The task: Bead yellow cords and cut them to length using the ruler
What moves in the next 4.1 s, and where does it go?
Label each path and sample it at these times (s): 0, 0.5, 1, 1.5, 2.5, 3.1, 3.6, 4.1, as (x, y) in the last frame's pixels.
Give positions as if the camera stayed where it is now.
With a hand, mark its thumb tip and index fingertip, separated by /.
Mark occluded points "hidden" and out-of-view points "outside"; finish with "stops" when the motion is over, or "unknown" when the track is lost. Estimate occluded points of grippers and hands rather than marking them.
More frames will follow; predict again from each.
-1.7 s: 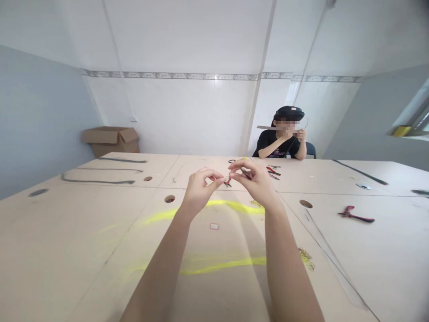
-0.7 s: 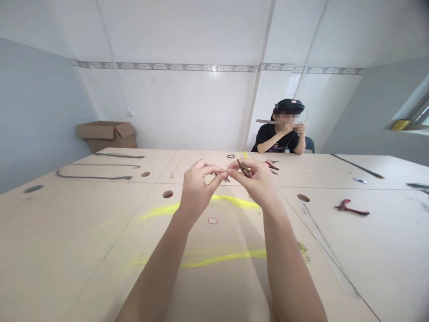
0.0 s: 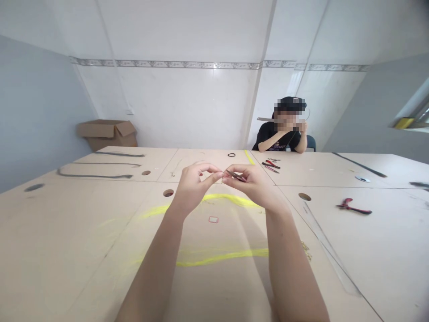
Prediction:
small metal thread snips: (236, 176) (240, 171) (245, 168) (244, 166) (242, 171) (241, 168) stops
left hand: (224, 171)/(222, 178) (222, 169)/(221, 177) (222, 167)/(221, 172) (222, 167)/(221, 172) (222, 167)/(220, 175) (218, 166)/(218, 172) stops
right hand: (222, 178)/(227, 185) (223, 176)/(227, 181) (225, 172)/(226, 177) (225, 171)/(228, 178) (222, 172)/(226, 178) (223, 170)/(227, 175) (225, 171)/(227, 175) (220, 175)/(223, 178)

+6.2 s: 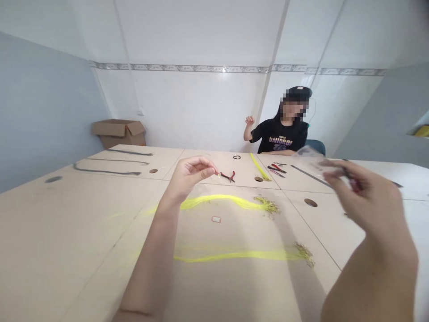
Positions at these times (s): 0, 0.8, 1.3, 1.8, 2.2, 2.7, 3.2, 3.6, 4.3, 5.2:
clear plastic ruler: (318, 163) (278, 174) stops
small metal thread snips: (342, 173) (275, 182) stops
thin yellow beaded cord: (219, 174) (232, 187) (234, 185) stops
left hand: (219, 170)/(214, 172) (219, 182)/(213, 184) (221, 182)/(215, 185) (221, 182)/(215, 185) (223, 180)/(218, 183) stops
right hand: (327, 177)/(320, 168) (245, 180)/(267, 181) stops

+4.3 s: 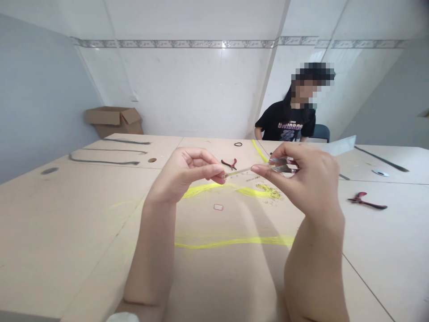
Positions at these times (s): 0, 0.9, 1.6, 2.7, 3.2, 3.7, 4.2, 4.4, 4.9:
clear plastic ruler: (295, 162) (295, 161) (294, 160) (375, 170) (278, 166) (278, 213) (272, 217) (286, 213) (285, 211)
small metal thread snips: (282, 165) (283, 165) (283, 164) hidden (281, 166) (263, 171) (255, 172) (258, 169) (265, 166)
thin yellow beaded cord: (237, 171) (238, 170) (237, 169) (220, 162) (218, 162) (225, 165) (225, 168) (227, 169) (228, 164)
left hand: (227, 168)/(221, 172) (226, 165)/(220, 171) (225, 164)/(219, 170) (222, 156)/(217, 162) (220, 156)/(215, 164) (227, 156)/(221, 164) (229, 161)/(224, 167) (231, 163)/(225, 169) (229, 160)/(223, 163)
right hand: (251, 164)/(276, 168) (251, 165)/(276, 167) (253, 161)/(275, 165) (300, 157)/(298, 174) (248, 166)/(270, 169) (234, 163)/(232, 170) (226, 166)/(226, 175) (226, 167)/(227, 176) (234, 159)/(234, 167)

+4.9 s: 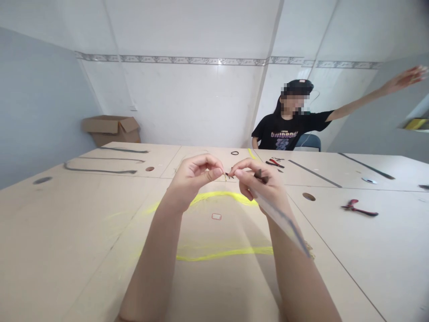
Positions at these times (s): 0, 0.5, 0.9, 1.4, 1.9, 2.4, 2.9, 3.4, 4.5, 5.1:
clear plastic ruler: (282, 220) (228, 217) (257, 229) (286, 215) (264, 224) (227, 207) (231, 203) (238, 200) (278, 182) (276, 191)
small metal thread snips: (261, 177) (244, 185) (252, 181) (254, 177) (249, 179) (242, 180) (247, 177) (247, 173) (268, 162) (264, 165)
thin yellow beaded cord: (227, 175) (222, 172) (225, 175) (226, 178) (223, 173) (223, 169) (225, 168) (226, 169) (244, 165) (241, 169)
left hand: (228, 172)/(222, 174) (226, 167)/(219, 173) (223, 162)/(224, 165) (227, 171)/(226, 177) (224, 166)/(221, 172) stops
right hand: (233, 171)/(232, 177) (226, 178)/(228, 181) (226, 175)/(228, 180) (225, 178)/(226, 182) (223, 174)/(226, 177) (223, 174)/(228, 178) (227, 172)/(229, 175) (224, 168)/(229, 176) (243, 163)/(247, 166) (240, 166)/(244, 168)

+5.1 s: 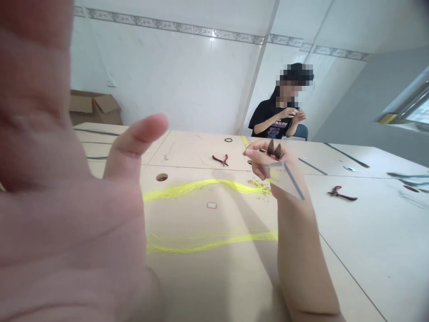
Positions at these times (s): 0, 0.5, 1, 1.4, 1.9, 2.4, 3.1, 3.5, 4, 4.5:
clear plastic ruler: (286, 179) (262, 190) (245, 209) (238, 199) (240, 187) (257, 213) (305, 223) (267, 204) (291, 163) (309, 162)
small metal thread snips: (273, 149) (263, 158) (255, 166) (253, 171) (243, 171) (267, 164) (275, 161) (274, 162) (291, 158) (299, 157)
thin yellow beaded cord: (245, 154) (233, 157) (232, 158) (229, 156) (230, 158) (235, 159) (238, 163) (238, 154) (247, 163) (256, 168)
right hand: (245, 150)/(248, 153) (236, 153)/(237, 160) (232, 162)/(233, 167) (236, 161)/(237, 165) (238, 165)/(233, 166) (239, 157)/(236, 165) (238, 158)/(236, 169) (246, 149)/(247, 158) (268, 145)/(281, 155) (279, 143)/(292, 153)

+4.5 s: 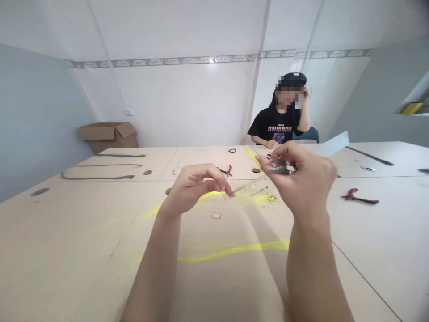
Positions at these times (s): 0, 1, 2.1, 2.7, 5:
clear plastic ruler: (288, 170) (292, 167) (292, 167) (291, 167) (334, 228)
small metal thread snips: (280, 166) (278, 166) (278, 166) (277, 165) (300, 157)
thin yellow beaded cord: (240, 179) (242, 178) (241, 178) (241, 178) (220, 176)
left hand: (225, 184)/(224, 192) (229, 182)/(228, 191) (227, 181)/(230, 192) (226, 182)/(229, 193) (220, 168)/(217, 174)
right hand: (260, 156)/(274, 163) (260, 154)/(272, 161) (259, 154)/(273, 161) (260, 154)/(272, 161) (285, 157)/(285, 164)

